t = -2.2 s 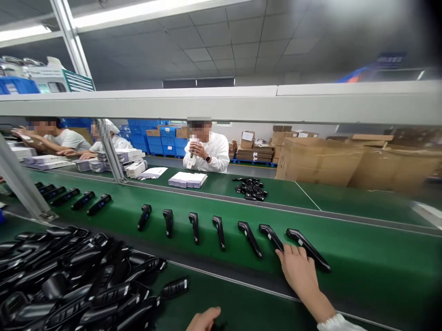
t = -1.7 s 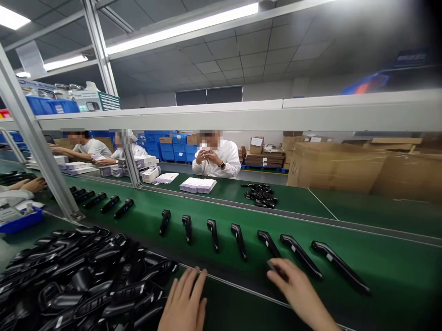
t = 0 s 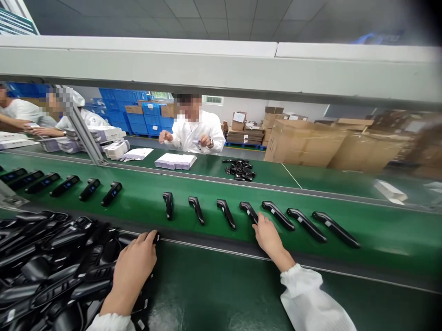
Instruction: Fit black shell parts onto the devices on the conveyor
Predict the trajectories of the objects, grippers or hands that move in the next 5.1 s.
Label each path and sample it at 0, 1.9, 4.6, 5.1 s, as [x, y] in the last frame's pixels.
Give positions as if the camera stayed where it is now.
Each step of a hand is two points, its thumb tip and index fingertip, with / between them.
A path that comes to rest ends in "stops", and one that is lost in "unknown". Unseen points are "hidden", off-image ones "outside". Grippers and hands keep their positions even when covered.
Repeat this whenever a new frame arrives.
black shell part: [254, 219] [301, 225] hidden hidden
black shell part: [153, 239] [243, 220] hidden hidden
right hand: [256, 225]/[256, 216] [239, 223]/[235, 217] [324, 239]/[317, 222] unknown

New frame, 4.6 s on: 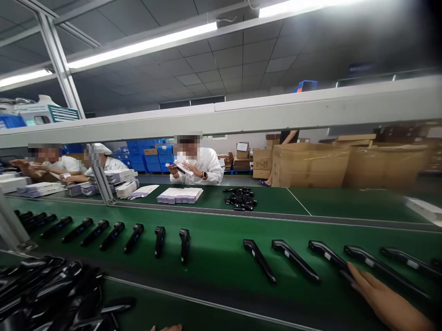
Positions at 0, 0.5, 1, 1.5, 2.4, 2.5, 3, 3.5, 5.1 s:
black shell part: hidden hidden hidden [313, 277] [283, 294] [278, 297] outside [263, 267] [304, 261]
black shell part: hidden hidden hidden hidden hidden hidden [118, 308] [116, 317] [269, 262]

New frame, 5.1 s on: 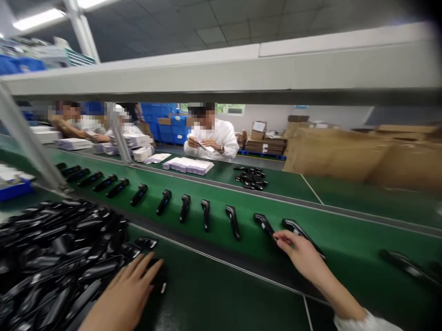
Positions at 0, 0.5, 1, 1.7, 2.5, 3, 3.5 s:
black shell part: hidden hidden [225, 289] [267, 282] [290, 239] [321, 246] [321, 246]
black shell part: hidden hidden hidden hidden [249, 261] [257, 264] [284, 236]
black shell part: hidden [171, 267] [211, 293] [244, 279] [236, 263] [240, 264] [233, 269]

